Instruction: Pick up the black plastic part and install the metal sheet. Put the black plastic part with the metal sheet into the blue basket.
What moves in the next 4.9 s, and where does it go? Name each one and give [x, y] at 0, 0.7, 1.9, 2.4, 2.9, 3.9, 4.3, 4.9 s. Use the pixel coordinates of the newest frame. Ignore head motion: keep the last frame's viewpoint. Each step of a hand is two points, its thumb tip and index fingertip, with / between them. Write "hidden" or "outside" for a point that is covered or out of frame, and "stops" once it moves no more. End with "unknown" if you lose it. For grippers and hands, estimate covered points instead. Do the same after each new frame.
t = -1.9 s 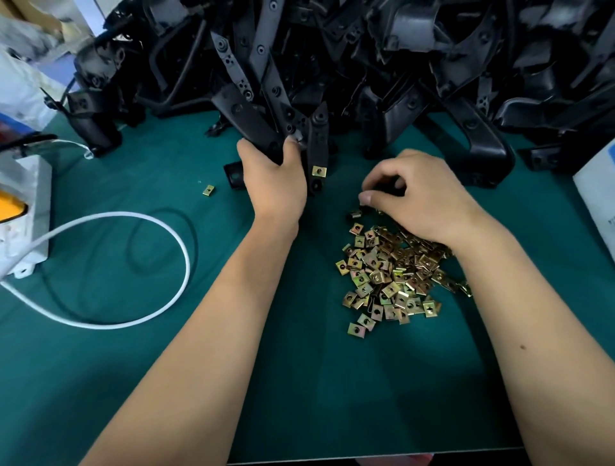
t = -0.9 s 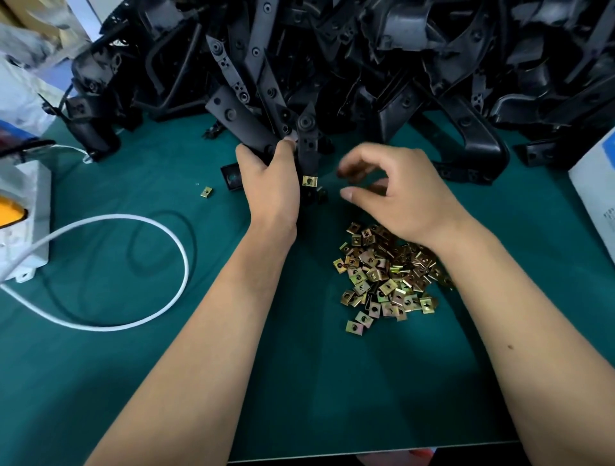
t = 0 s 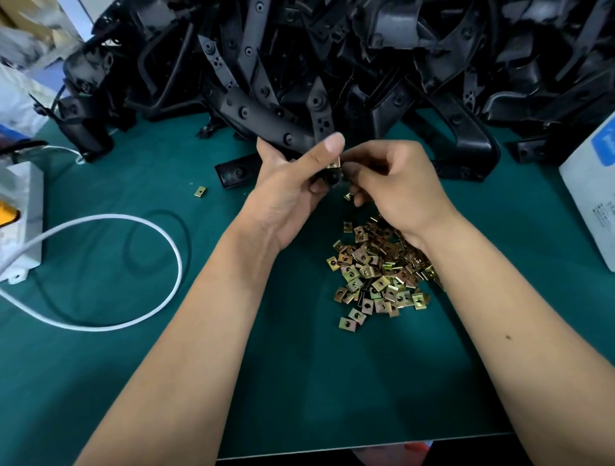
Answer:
black plastic bracket: [288, 137] [278, 142] [291, 137] [285, 142] [273, 146] outside outside hidden
brass metal clip: [333, 163] [318, 173] [331, 188] [336, 182] [320, 166] hidden hidden hidden
brass metal clip: hidden hidden [339, 154] [340, 150] [320, 133] hidden hidden hidden
left hand: [337, 149]/[299, 133] [326, 127]/[290, 131] [333, 145]/[307, 134] [328, 136]/[294, 146] [306, 120]/[288, 144] outside outside outside
right hand: [349, 167]/[338, 165] [353, 162]/[357, 154] [344, 161]/[358, 145] [357, 150]/[349, 131] [330, 162]/[325, 170] outside outside outside

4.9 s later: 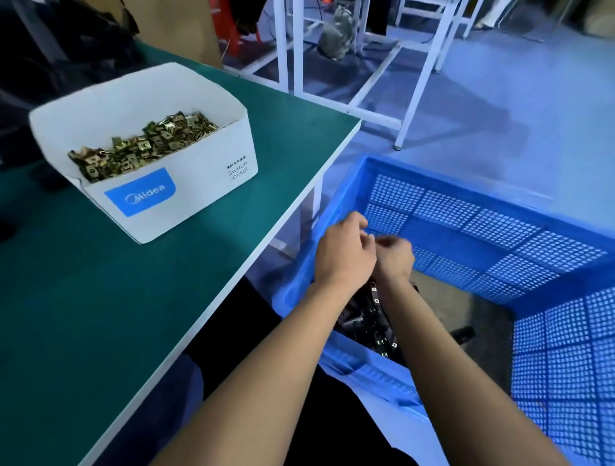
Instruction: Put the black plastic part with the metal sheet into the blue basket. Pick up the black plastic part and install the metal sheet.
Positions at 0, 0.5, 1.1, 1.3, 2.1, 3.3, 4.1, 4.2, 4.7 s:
left hand: [365, 234]/[365, 226] [105, 122]/[119, 115] outside outside outside outside outside outside outside
right hand: [369, 240]/[368, 250] [140, 121]/[142, 143] outside outside outside outside outside outside outside

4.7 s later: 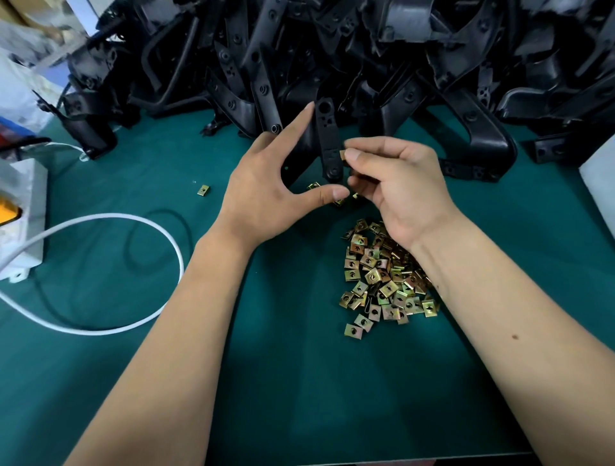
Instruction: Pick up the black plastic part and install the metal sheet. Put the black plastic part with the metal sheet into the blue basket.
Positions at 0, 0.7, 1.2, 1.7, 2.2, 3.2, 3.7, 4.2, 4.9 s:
black plastic bracket: [312, 144] [328, 145] [285, 129] [304, 139] [320, 160] [333, 188] [337, 178] [398, 144] outside
brass metal clip: [343, 155] [342, 160] [306, 136] [324, 153] [340, 170] [350, 195] [354, 186] hidden hidden
brass metal clip: hidden hidden [358, 195] [351, 206] [352, 159] [358, 163] [357, 154] [422, 117] hidden
left hand: [346, 188]/[308, 102] [359, 195]/[322, 100] [324, 164]/[272, 91] [337, 183]/[294, 102] [345, 204]/[320, 117] [354, 227]/[343, 136] [364, 219]/[341, 128] [419, 189]/[394, 86] outside
right hand: [347, 159]/[345, 149] [346, 160]/[352, 134] [365, 155]/[352, 145] [351, 210]/[351, 199] [356, 160]/[348, 155] [364, 165]/[370, 145] [374, 147]/[364, 152] [404, 111]/[409, 129] outside

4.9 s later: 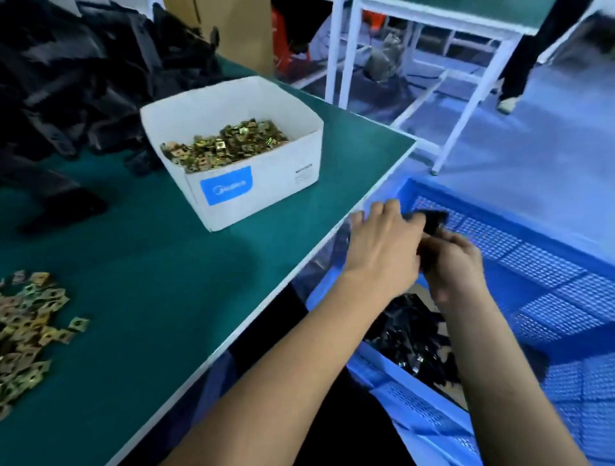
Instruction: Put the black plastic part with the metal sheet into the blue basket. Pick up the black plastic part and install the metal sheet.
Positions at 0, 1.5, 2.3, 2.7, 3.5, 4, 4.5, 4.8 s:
left hand: [414, 248]/[414, 218] outside outside outside outside outside outside outside
right hand: [417, 241]/[421, 229] outside outside outside outside outside outside outside

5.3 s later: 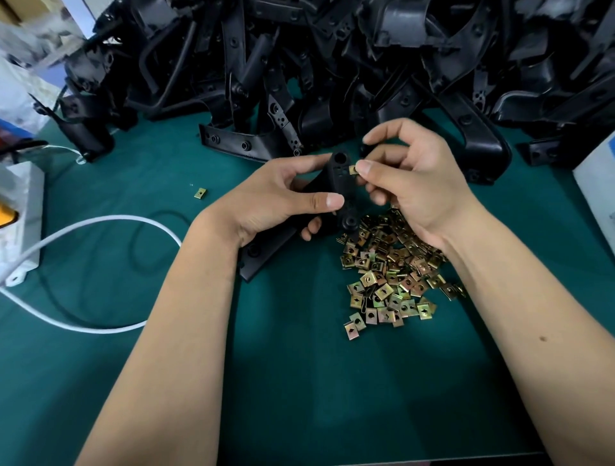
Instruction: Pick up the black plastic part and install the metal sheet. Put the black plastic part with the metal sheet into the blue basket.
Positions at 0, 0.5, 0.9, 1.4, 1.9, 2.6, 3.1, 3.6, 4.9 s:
black plastic bracket: [315, 187] [311, 182] [276, 183] [294, 180] [296, 180] [295, 178] [301, 175] [356, 181] outside
brass metal clip: [354, 170] [339, 163] [294, 133] [319, 149] [322, 148] [321, 150] [326, 148] [388, 125] hidden
brass metal clip: hidden hidden hidden [356, 157] [346, 171] [343, 177] [340, 179] hidden hidden
left hand: [341, 201]/[348, 163] [337, 194]/[341, 152] [302, 160]/[305, 138] [326, 198]/[328, 144] [332, 196]/[328, 144] [331, 194]/[326, 147] [337, 189]/[326, 147] [380, 137]/[375, 137] outside
right hand: [360, 168]/[365, 148] [353, 161]/[359, 147] [333, 224]/[344, 215] [362, 162]/[352, 152] [352, 170]/[345, 161] [349, 177]/[345, 172] [346, 174]/[351, 166] [385, 160]/[402, 158] outside

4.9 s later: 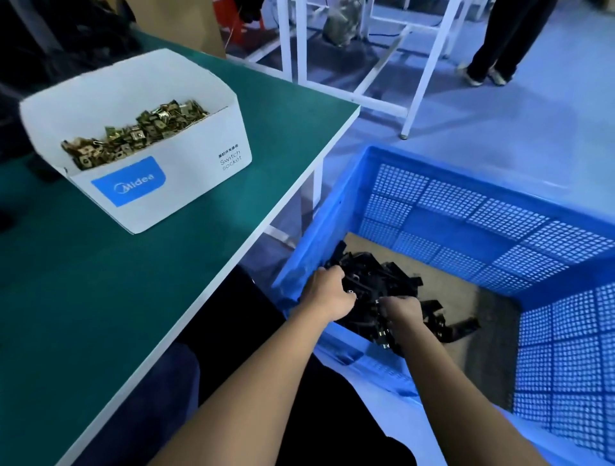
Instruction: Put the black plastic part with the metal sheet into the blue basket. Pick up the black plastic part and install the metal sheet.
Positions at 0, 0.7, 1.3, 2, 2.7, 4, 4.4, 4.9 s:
left hand: [352, 292]/[341, 280] outside outside outside outside outside outside outside
right hand: [379, 304]/[382, 309] [13, 134]/outside outside outside outside outside outside outside

